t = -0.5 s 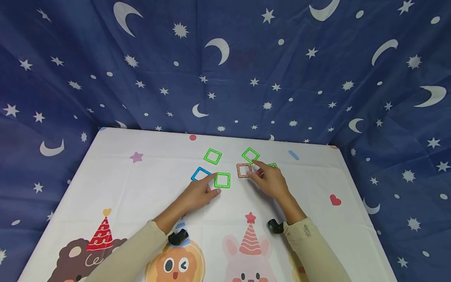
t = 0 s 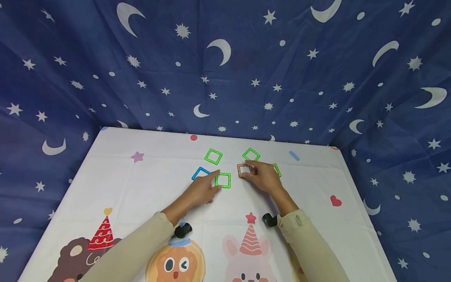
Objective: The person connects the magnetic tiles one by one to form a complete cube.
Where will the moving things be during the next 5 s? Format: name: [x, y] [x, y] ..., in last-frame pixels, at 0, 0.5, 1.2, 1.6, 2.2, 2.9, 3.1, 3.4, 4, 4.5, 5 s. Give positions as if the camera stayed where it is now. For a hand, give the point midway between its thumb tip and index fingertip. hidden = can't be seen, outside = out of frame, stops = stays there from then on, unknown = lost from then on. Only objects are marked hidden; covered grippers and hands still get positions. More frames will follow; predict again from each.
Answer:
green square magnetic tile: [223, 180] [223, 180] [224, 188] [225, 190] [225, 190] stops
orange square magnetic tile: [245, 171] [245, 171] [247, 178] [245, 183] [243, 182] [244, 181] [243, 181] [239, 182] [235, 179] [234, 179] [232, 181]
left hand: [220, 179] [219, 179] [220, 185] stops
right hand: [243, 168] [242, 170] [246, 177] [250, 179] [250, 181] [247, 179] [245, 179] [242, 181] [237, 179] stops

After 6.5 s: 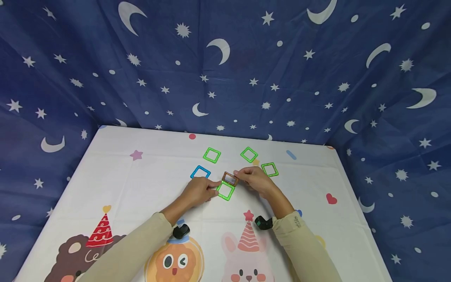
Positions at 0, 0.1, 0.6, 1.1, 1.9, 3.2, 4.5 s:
left hand: [219, 187] [219, 187] [220, 183] [223, 174] [222, 181] stops
right hand: [234, 176] [235, 177] [234, 178] [233, 178] [231, 178] [272, 167] [270, 171]

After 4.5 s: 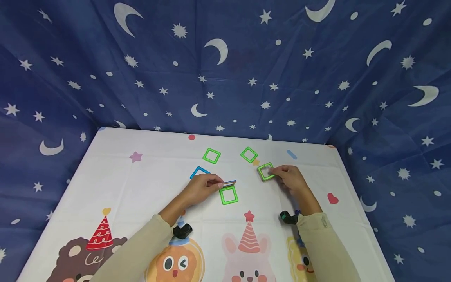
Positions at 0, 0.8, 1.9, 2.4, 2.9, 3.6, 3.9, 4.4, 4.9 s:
orange square magnetic tile: [228, 184] [227, 184] [227, 183] [227, 184] [227, 184] [227, 184] [227, 184] [221, 191] [221, 191]
green square magnetic tile: [266, 172] [258, 177] [245, 185] [240, 187] [238, 187] [238, 186] [238, 186] [231, 187] [230, 185]
right hand: [270, 171] [260, 177] [246, 188] [242, 190] [240, 189] [240, 188] [240, 190] [235, 188] [235, 183]

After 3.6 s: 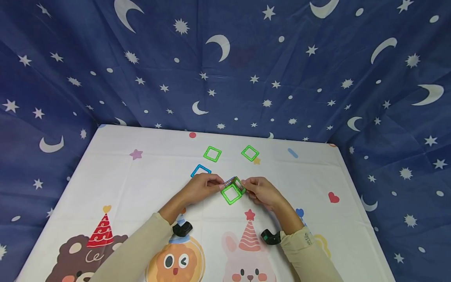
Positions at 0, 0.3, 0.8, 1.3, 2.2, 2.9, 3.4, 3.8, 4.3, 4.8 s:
orange square magnetic tile: [228, 183] [228, 182] [222, 189] stops
green square magnetic tile: [239, 185] [239, 185] [232, 185] [231, 184] stops
green square magnetic tile: [250, 153] [250, 153] [250, 153] [250, 153] [250, 153] [250, 153] [250, 153] [248, 156] [250, 159] [252, 167]
right hand: [241, 187] [241, 188] [236, 187] [236, 182] [240, 167] [253, 148] [254, 152] [254, 155] [255, 160] [256, 167]

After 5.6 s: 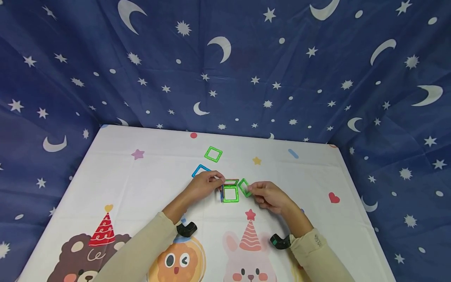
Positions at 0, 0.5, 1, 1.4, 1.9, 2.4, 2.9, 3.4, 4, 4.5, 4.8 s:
green square magnetic tile: [230, 194] [231, 194] [231, 194] [231, 194] [231, 195] [231, 194] [227, 194] [227, 193] [223, 194] [203, 196] [197, 193]
orange square magnetic tile: [222, 192] [222, 192] [222, 192] [223, 192] [222, 192] [222, 193] [221, 189] [218, 191] [214, 193] [194, 196] [188, 193]
green square magnetic tile: [230, 182] [231, 182] [231, 182] [232, 182] [231, 183] [229, 183] [224, 201] [227, 200] [224, 202] [203, 204] [197, 202]
green square magnetic tile: [245, 187] [243, 189] [240, 190] [239, 190] [239, 190] [238, 189] [231, 184] [227, 182] [223, 184] [203, 185] [197, 183]
left hand: [224, 180] [224, 180] [224, 180] [225, 180] [224, 181] [223, 183] [223, 180] [221, 179] [217, 180] [196, 183] [189, 181]
right hand: [248, 192] [243, 195] [241, 195] [240, 195] [238, 196] [242, 192] [236, 184] [232, 178] [230, 173] [217, 169] [210, 172]

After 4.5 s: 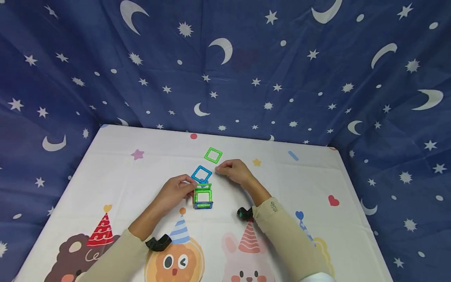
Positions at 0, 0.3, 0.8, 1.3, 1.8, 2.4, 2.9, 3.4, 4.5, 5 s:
green square magnetic tile: [203, 197] [197, 194] [197, 194] [209, 187] [215, 186] stops
orange square magnetic tile: [194, 197] [188, 194] [188, 194] [200, 187] [206, 185] stops
green square magnetic tile: [203, 205] [197, 203] [196, 202] [208, 196] [215, 193] stops
green square magnetic tile: [203, 186] [197, 184] [197, 183] [209, 178] [215, 176] stops
blue square magnetic tile: [202, 175] [201, 174] [213, 178] [230, 178] [230, 181] [224, 183] stops
left hand: [196, 184] [188, 182] [190, 181] [201, 175] [208, 173] stops
right hand: [216, 170] [210, 173] [220, 180] [234, 181] [233, 183] [225, 185] [225, 185] [224, 184] [216, 151] [220, 157]

